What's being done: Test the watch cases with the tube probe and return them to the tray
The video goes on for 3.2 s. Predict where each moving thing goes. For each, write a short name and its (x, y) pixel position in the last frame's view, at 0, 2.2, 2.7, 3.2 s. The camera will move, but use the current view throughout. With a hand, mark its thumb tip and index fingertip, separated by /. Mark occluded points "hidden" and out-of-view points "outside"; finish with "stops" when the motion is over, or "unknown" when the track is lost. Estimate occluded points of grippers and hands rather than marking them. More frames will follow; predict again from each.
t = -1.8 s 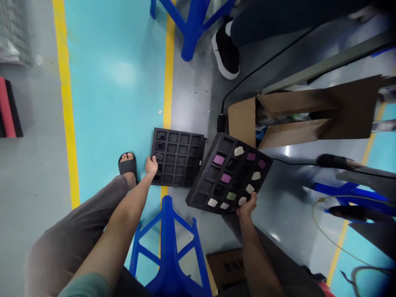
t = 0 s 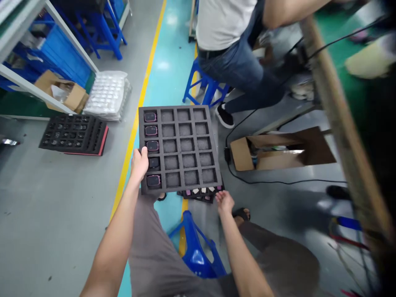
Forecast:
purple watch case: (153, 181) hidden outside hidden

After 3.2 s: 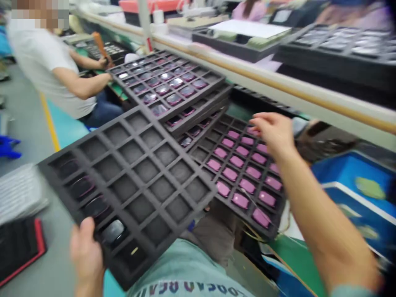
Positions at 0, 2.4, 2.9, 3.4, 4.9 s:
mostly empty black foam grid tray: hidden hidden hidden (145, 203) (147, 211)
purple watch case: hidden (308, 282) (237, 118) hidden (226, 132)
purple watch case: hidden hidden hidden (115, 192) (188, 162)
purple watch case: hidden hidden hidden (111, 176) (120, 174)
right hand: (249, 123)/(248, 120) (299, 275)/(296, 269) (238, 115)/(240, 117) unknown

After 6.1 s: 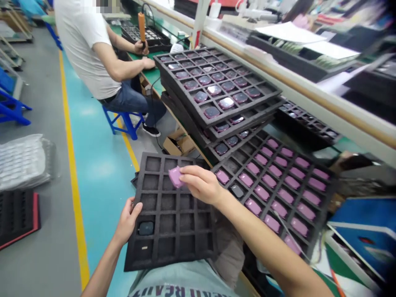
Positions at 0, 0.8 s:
mostly empty black foam grid tray: (173, 212) (172, 200)
purple watch case: (176, 177) (235, 168)
right hand: (185, 179)/(176, 180) (242, 174)/(233, 169)

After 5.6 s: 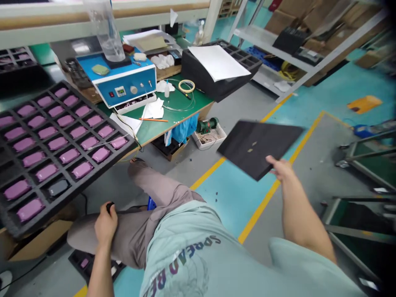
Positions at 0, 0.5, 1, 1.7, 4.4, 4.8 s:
mostly empty black foam grid tray: hidden hidden (213, 182) (244, 152) outside outside
black watch case: (110, 207) (112, 208) (112, 207) (138, 177) hidden hidden
left hand: (114, 205)/(110, 204) (115, 206)/(111, 205) (116, 204)/(113, 202) (140, 167)/(140, 169) outside outside

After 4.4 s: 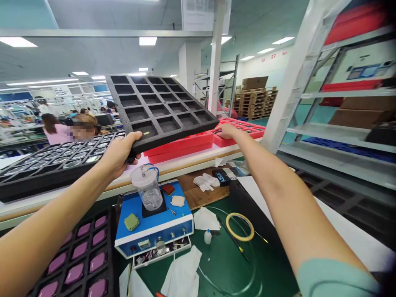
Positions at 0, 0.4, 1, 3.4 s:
mostly empty black foam grid tray: (160, 109) (153, 106) (154, 122) hidden
purple watch case: hidden (227, 120) (169, 134) hidden
left hand: (140, 134)/(139, 141) (140, 141)/(140, 150) (154, 134)/(155, 144) unknown
right hand: (215, 133)/(213, 131) (218, 120)/(221, 117) (171, 153)/(157, 131) unknown

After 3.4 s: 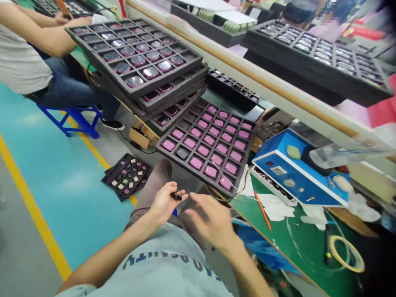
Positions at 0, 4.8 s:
left hand: (180, 188)/(174, 186) (126, 166)/(126, 168)
right hand: (187, 210)/(187, 196) (162, 177)/(167, 179)

